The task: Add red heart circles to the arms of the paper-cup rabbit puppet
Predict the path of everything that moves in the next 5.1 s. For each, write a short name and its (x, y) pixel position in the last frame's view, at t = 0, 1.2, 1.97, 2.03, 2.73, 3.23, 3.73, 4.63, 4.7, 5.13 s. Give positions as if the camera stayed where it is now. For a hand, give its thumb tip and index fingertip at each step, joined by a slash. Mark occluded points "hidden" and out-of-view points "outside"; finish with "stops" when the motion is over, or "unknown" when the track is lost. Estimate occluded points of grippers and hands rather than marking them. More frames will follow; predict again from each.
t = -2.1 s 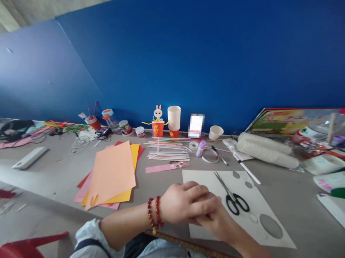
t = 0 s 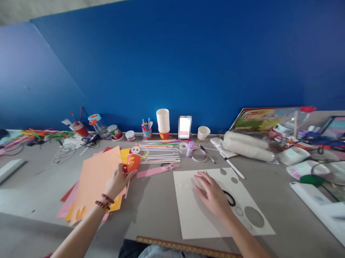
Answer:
white marker with red end: hidden (192, 202) (201, 197) (202, 196) (208, 193) (203, 189) (200, 190) (197, 190) stops
red marker cap: hidden (172, 195) (180, 222) (171, 223) hidden hidden hidden hidden hidden hidden
left hand: (133, 171)/(127, 168) (171, 195)/(170, 195) (178, 213)/(167, 234) (176, 215)/(167, 234) (171, 196)/(181, 191) (177, 192)/(180, 192) (178, 199)/(186, 193) stops
right hand: (198, 185)/(194, 177) (189, 206)/(185, 186) unknown

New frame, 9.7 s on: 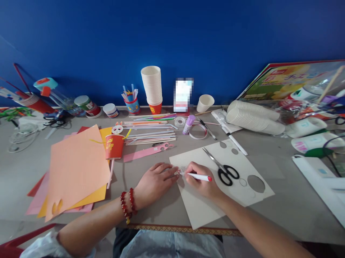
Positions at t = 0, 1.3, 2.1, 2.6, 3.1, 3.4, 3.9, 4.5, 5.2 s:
white marker with red end: (197, 176) (199, 174) (208, 168) (209, 172) stops
left hand: (173, 183)/(179, 177) (173, 183)/(179, 178) (174, 182)/(179, 177) (183, 183)/(190, 176) stops
right hand: (188, 174)/(190, 178) (189, 170)/(192, 175) (196, 167)/(199, 170) (197, 168)/(200, 174) stops

